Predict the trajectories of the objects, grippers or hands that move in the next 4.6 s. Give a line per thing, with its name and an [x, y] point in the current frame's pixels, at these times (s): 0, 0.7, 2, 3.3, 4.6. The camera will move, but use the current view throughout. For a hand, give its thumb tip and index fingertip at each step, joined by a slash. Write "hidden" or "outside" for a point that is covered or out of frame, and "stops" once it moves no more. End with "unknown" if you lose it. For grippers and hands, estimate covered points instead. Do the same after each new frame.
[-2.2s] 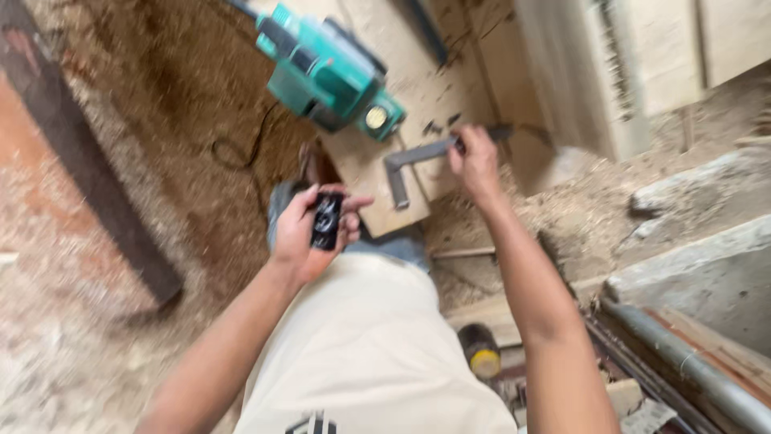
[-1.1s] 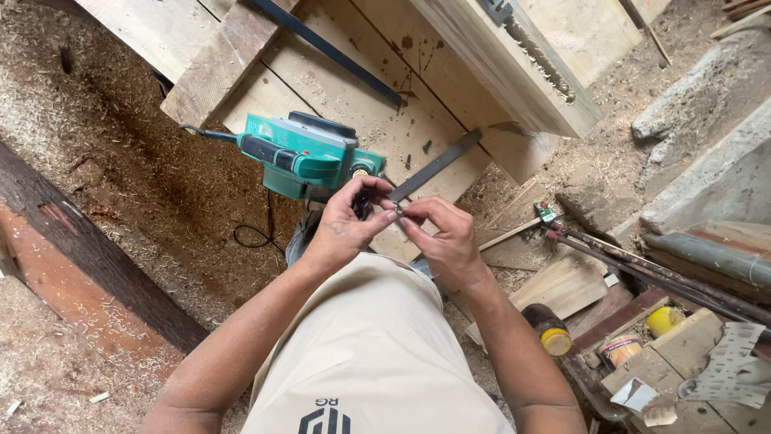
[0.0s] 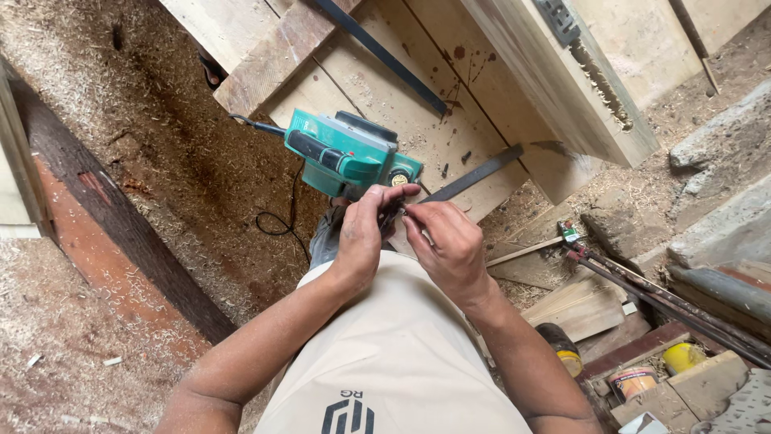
black three-hole blade clamp: [389, 215] [393, 199] [391, 197] [424, 232] [289, 212]
small dark bolt: [402, 209] [407, 205] [399, 200] [432, 241] [452, 237]
left hand: [372, 191]/[412, 195] [367, 175]/[410, 176] [368, 172]/[405, 179] [420, 249]/[427, 216] [300, 226]/[305, 194]
right hand: [405, 218]/[410, 205] [412, 215]/[412, 201] [403, 210]/[404, 193] [440, 248]/[442, 238] [461, 248]/[457, 240]

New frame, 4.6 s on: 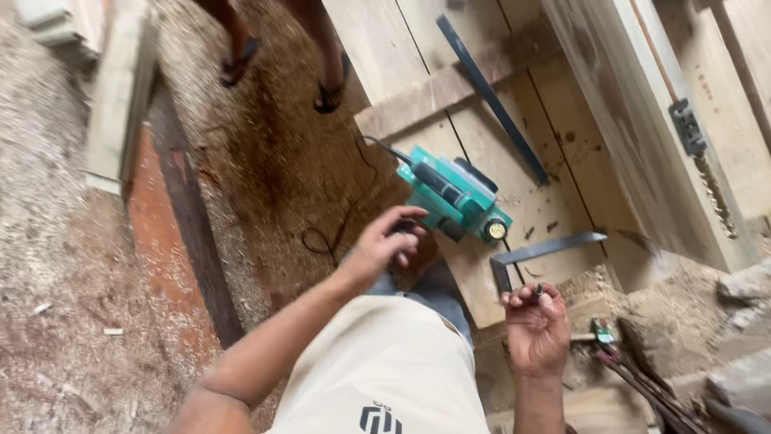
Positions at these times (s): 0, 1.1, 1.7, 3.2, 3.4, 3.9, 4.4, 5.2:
teal electric hand planer: [453, 197] [459, 193] [458, 204] [461, 212] [468, 208] [488, 199] [481, 194] [481, 194]
black three-hole blade clamp: [404, 227] hidden hidden hidden hidden hidden [395, 116] [512, 191]
small dark bolt: [538, 291] [529, 220] [537, 216] [531, 278] [530, 276] [537, 265] [555, 262] [545, 207]
left hand: [410, 241]/[421, 215] [451, 178]/[452, 146] [488, 161]/[457, 158] [444, 151]/[434, 161] [466, 138]/[449, 154] [488, 121]/[457, 137] [397, 88]/[420, 99] [489, 216]/[513, 183]
right hand: [546, 304]/[543, 295] [537, 206]/[536, 203] [543, 197]/[532, 199] [540, 272]/[528, 268] [538, 263]/[512, 249] [546, 254]/[527, 252] [564, 264]/[554, 260] [552, 210]/[546, 204]

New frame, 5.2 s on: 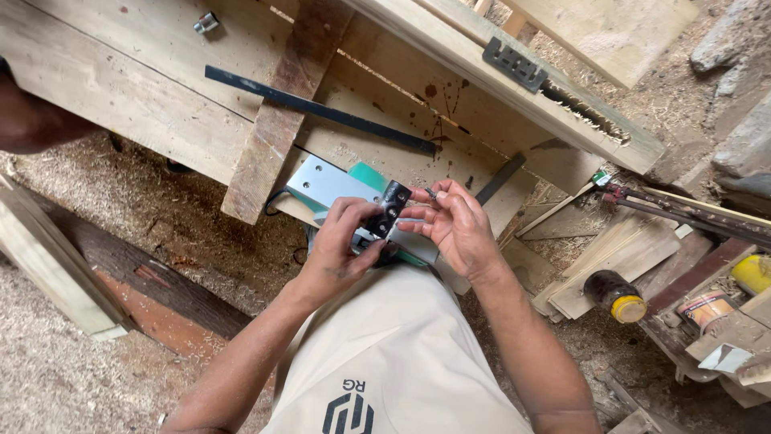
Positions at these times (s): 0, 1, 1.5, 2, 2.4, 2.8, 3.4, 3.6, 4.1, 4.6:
black three-hole blade clamp: [387, 209] [380, 217] [388, 228] stops
small dark bolt: [431, 193] [476, 211] [487, 222] [475, 227] [455, 224] [412, 209] [405, 215] [402, 215] hidden hidden
left hand: [381, 243]/[380, 205] [361, 241]/[391, 194] [369, 256]/[400, 207] [372, 258]/[399, 210] [374, 251]/[402, 213] [376, 253]/[406, 197] [387, 261]/[411, 189] [386, 260]/[410, 189] [387, 259]/[414, 194] [389, 262]/[411, 183]
right hand: [439, 192]/[431, 189] [483, 205]/[476, 205] [498, 223]/[492, 223] [485, 228]/[481, 228] [461, 225]/[458, 220] [421, 219]/[422, 209] [415, 227]/[410, 216] [413, 227]/[404, 214] [409, 229]/[402, 218] [402, 225]/[408, 213]

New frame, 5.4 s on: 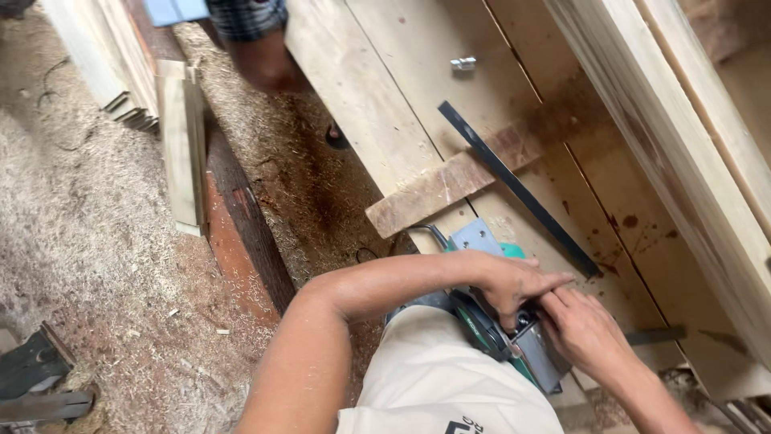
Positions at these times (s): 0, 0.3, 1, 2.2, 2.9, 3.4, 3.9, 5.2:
left hand: [506, 331]/[573, 274] [507, 325]/[575, 271] [508, 328]/[582, 270] [510, 331]/[586, 271] [509, 334]/[593, 274] [513, 349]/[608, 276] [513, 352]/[609, 277] [538, 342]/[620, 295]
right hand: [542, 320]/[536, 296] [538, 307]/[549, 306] [539, 314]/[537, 296] [542, 315]/[538, 298] [536, 308]/[536, 300] [539, 323]/[537, 309] [536, 323]/[536, 311] [575, 326]/[597, 323]

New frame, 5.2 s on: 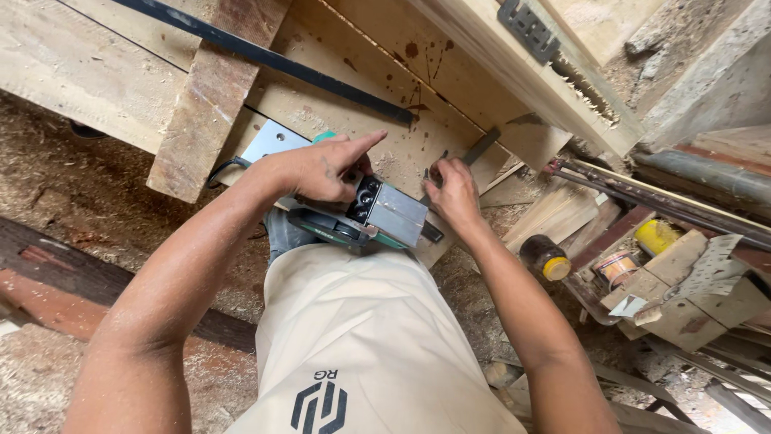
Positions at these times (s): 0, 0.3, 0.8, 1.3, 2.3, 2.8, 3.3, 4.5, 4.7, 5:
small dark bolt: [426, 175] [428, 169] [464, 178] [434, 165] [386, 205] [371, 205] hidden hidden hidden hidden
left hand: [370, 202]/[415, 117] [366, 209]/[412, 132] [373, 208]/[416, 133] [375, 202]/[423, 136] [360, 213]/[406, 145] [360, 213]/[406, 142] [365, 185]/[401, 132] [376, 171]/[402, 125] stops
right hand: [411, 171]/[425, 157] [415, 163]/[423, 151] [446, 169]/[452, 160] [433, 146]/[448, 142] [395, 210]/[392, 198] [385, 223]/[377, 210] [382, 212]/[377, 201] [379, 213]/[374, 199] [376, 213]/[382, 203] [379, 213]/[377, 204]

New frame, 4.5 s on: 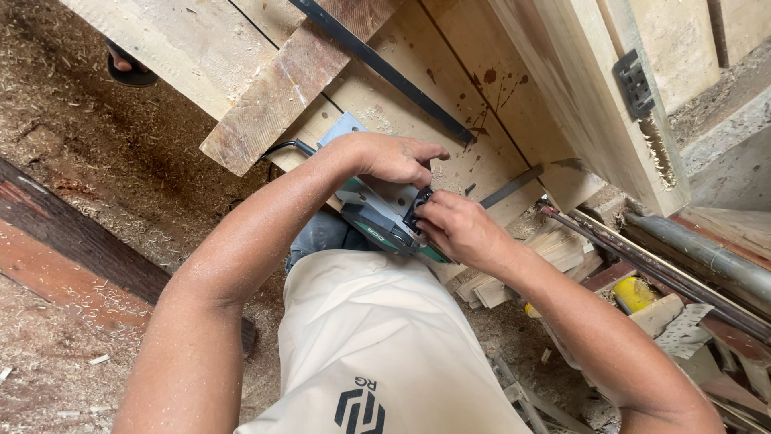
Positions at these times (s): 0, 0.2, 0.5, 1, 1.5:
left hand: [441, 191]/[465, 150] [440, 191]/[462, 150] [441, 191]/[463, 156] [444, 192]/[463, 155] [441, 199]/[471, 165]

